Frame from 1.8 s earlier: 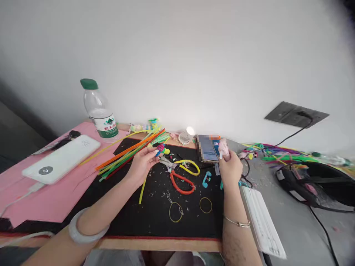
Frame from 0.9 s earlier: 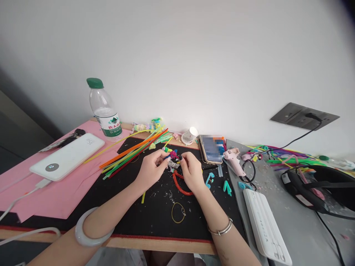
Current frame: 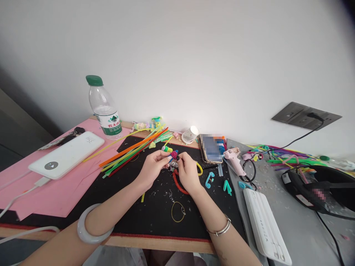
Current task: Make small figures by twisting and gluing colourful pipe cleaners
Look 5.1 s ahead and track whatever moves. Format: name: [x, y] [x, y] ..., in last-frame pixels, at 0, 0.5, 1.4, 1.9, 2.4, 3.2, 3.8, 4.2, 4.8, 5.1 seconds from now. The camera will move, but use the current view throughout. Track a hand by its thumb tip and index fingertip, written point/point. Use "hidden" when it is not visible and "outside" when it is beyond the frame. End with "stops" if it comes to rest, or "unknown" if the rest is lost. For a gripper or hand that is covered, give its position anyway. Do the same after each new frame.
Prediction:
left hand: [173, 157]/[173, 156] [173, 158]/[173, 156] [172, 157]/[171, 155] [174, 157]/[173, 157] [173, 157]/[172, 156] [174, 159]/[175, 155] [171, 156]/[171, 157] [170, 155]/[168, 160] stops

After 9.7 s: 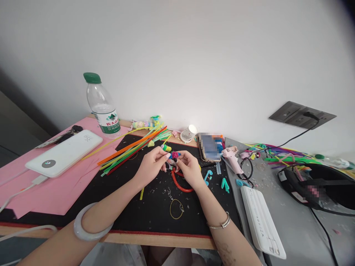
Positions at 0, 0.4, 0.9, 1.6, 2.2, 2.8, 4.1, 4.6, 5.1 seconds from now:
left hand: [170, 154]/[168, 158] [170, 154]/[167, 158] [170, 154]/[167, 158] [170, 154]/[167, 158] [170, 154]/[166, 158] [170, 154]/[168, 154] [169, 156]/[173, 152] stops

